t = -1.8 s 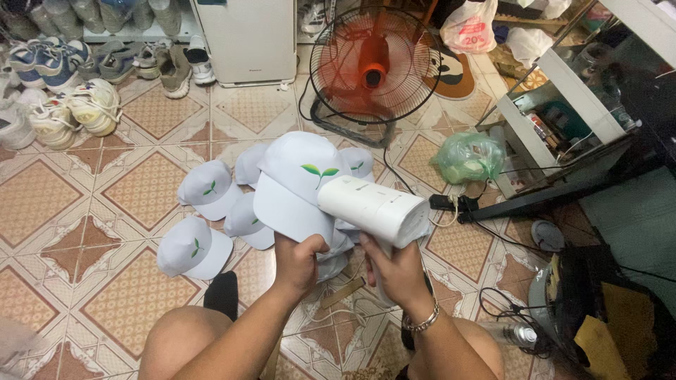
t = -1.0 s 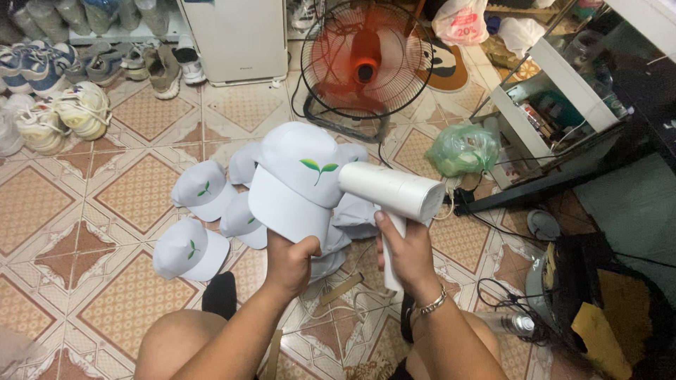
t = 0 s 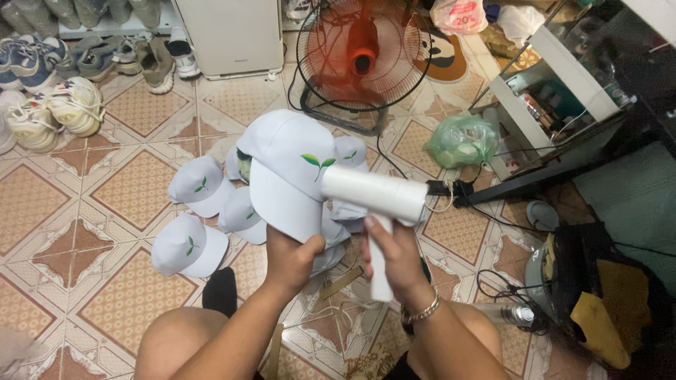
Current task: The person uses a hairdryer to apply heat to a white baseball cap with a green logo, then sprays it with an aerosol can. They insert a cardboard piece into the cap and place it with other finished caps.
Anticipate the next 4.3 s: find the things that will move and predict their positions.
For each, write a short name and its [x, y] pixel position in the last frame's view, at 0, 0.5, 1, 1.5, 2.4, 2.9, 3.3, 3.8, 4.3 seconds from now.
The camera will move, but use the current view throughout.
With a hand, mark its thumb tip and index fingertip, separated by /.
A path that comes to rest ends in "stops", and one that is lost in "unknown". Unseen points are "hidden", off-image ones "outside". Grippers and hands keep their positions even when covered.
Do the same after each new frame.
white handheld steamer (hairdryer-like): [376, 196] [382, 194] [374, 202] [362, 209] [365, 209] [383, 195] [377, 200] [380, 197] [366, 207]
left hand: [319, 241]/[311, 215] [325, 242]/[316, 222] [322, 241]/[316, 225] [315, 240]/[308, 219] [316, 240]/[303, 207] [305, 240]/[304, 218] [298, 238]/[292, 210] [293, 234]/[289, 203] [306, 239]/[302, 212]
right hand: [367, 219]/[366, 228] [372, 217]/[367, 232] [365, 226]/[363, 238] [357, 233]/[353, 240] [358, 234]/[355, 245] [371, 216]/[371, 224] [365, 222]/[366, 232] [364, 222]/[364, 235] [354, 235]/[358, 223]

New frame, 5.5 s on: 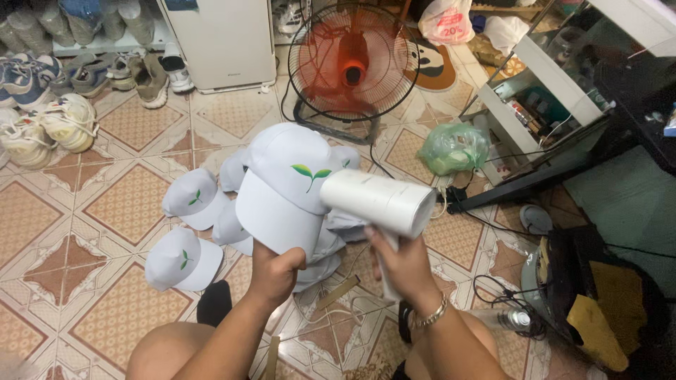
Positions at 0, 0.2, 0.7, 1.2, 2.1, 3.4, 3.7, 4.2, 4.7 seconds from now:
white baseball cap with green sprout logo: [285, 184] [284, 183] [285, 184] [285, 185] [295, 192] [292, 199] [292, 198] [293, 198] [277, 186]
white handheld steamer (hairdryer-like): [378, 205] [373, 212] [372, 207] [415, 184] [424, 196] [426, 224] [431, 223] [430, 225] [406, 206]
left hand: [299, 258]/[300, 238] [300, 255]/[300, 235] [299, 257]/[299, 230] [285, 252]/[280, 213] [285, 251]/[287, 207] [281, 247]/[289, 222] [279, 244]/[287, 223] [282, 243]/[293, 220] [280, 219]/[273, 194]
right hand: [364, 234]/[368, 231] [363, 240]/[369, 231] [358, 237]/[359, 234] [401, 206]/[397, 212] [444, 223]/[417, 243] [419, 263]/[383, 264] [426, 262]/[391, 264] [421, 264]/[387, 261] [392, 236]/[379, 237]

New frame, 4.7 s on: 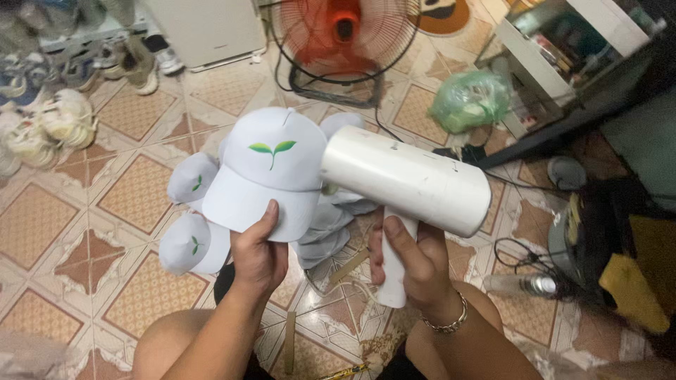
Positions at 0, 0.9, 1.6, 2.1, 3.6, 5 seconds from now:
white baseball cap with green sprout logo: [266, 173] [265, 166] [267, 167] [268, 169] [254, 170] [295, 179]
white handheld steamer (hairdryer-like): [407, 186] [362, 191] [357, 193] [367, 186] [373, 180] [436, 166]
left hand: [273, 208]/[265, 181] [291, 236]/[288, 217] [291, 236]/[293, 221] [290, 237]/[292, 218] [269, 235]/[256, 201] [224, 202]/[253, 167]
right hand: [391, 221]/[378, 221] [350, 228]/[353, 212] [345, 234]/[352, 221] [357, 223]/[358, 214] [360, 212]/[364, 210] [390, 194]/[391, 195]

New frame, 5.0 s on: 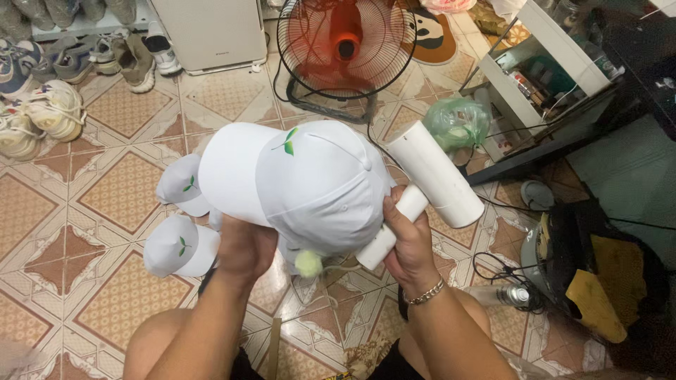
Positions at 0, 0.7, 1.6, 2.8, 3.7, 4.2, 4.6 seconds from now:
white baseball cap with green sprout logo: [301, 182] [319, 174] [268, 153] [280, 159] stops
white handheld steamer (hairdryer-like): [433, 177] [418, 192] [386, 188] [368, 203] [376, 193] [367, 202] [368, 200]
left hand: [235, 198]/[261, 167] [338, 228]/[316, 214] [277, 192]/[275, 190] [275, 203]/[283, 190] [287, 204]/[292, 186] [284, 206]/[291, 187] [281, 206]/[288, 188]
right hand: [389, 202]/[390, 202] [377, 202]/[379, 213] [365, 219]/[366, 208] [358, 233]/[359, 217] [363, 224]/[365, 222] [354, 233]/[356, 227] [356, 229]/[361, 226]

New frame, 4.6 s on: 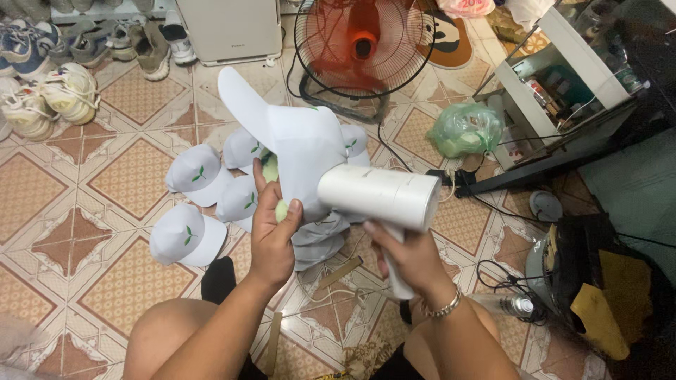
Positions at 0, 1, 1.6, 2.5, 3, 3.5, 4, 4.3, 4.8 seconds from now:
white baseball cap with green sprout logo: [297, 151] [294, 151] [324, 179] [285, 163] [282, 162] [283, 160] [281, 162] stops
white handheld steamer (hairdryer-like): [380, 199] [385, 197] [436, 185] [381, 204] [378, 203] [385, 195] [369, 206] [384, 194] [368, 206]
left hand: [295, 200]/[303, 184] [293, 198]/[299, 182] [320, 202]/[306, 181] [272, 182]/[272, 191] [253, 189]/[269, 193] [251, 187]/[271, 185] [248, 185]/[264, 184] stops
right hand: [367, 228]/[371, 226] [369, 224]/[373, 225] [401, 205]/[406, 203] [371, 235]/[371, 221] [366, 234]/[369, 230] [369, 225]/[371, 225] [358, 240]/[357, 231] [365, 222]/[367, 223] [360, 236]/[362, 225]

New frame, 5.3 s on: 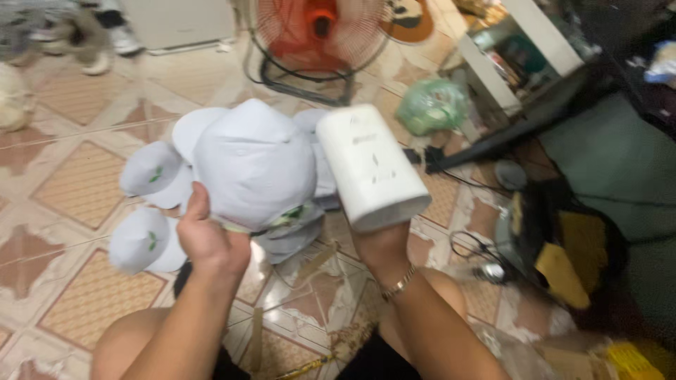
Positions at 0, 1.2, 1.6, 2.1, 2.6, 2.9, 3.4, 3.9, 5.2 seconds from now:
white baseball cap with green sprout logo: [249, 164] [267, 172] [266, 175] [228, 165] [239, 163] [243, 161] [244, 161] [250, 161] [250, 160]
white handheld steamer (hairdryer-like): [371, 169] [391, 153] [376, 161] [346, 207] [348, 205] [376, 177] [363, 184] [367, 182] [370, 179]
left hand: [196, 183]/[215, 164] [216, 188]/[227, 169] [215, 189]/[225, 169] [175, 182]/[192, 161] [208, 180]/[205, 159] [232, 180]/[213, 160] [256, 191]/[229, 169] [256, 193]/[231, 170] [270, 203]/[242, 177]
right hand: [345, 204]/[358, 179] [366, 172]/[376, 174] [356, 183]/[370, 183] [345, 238]/[354, 230] [343, 233]/[353, 227] [365, 201]/[366, 198] [352, 214]/[354, 201] [356, 211]/[359, 203] [359, 206]/[362, 194]

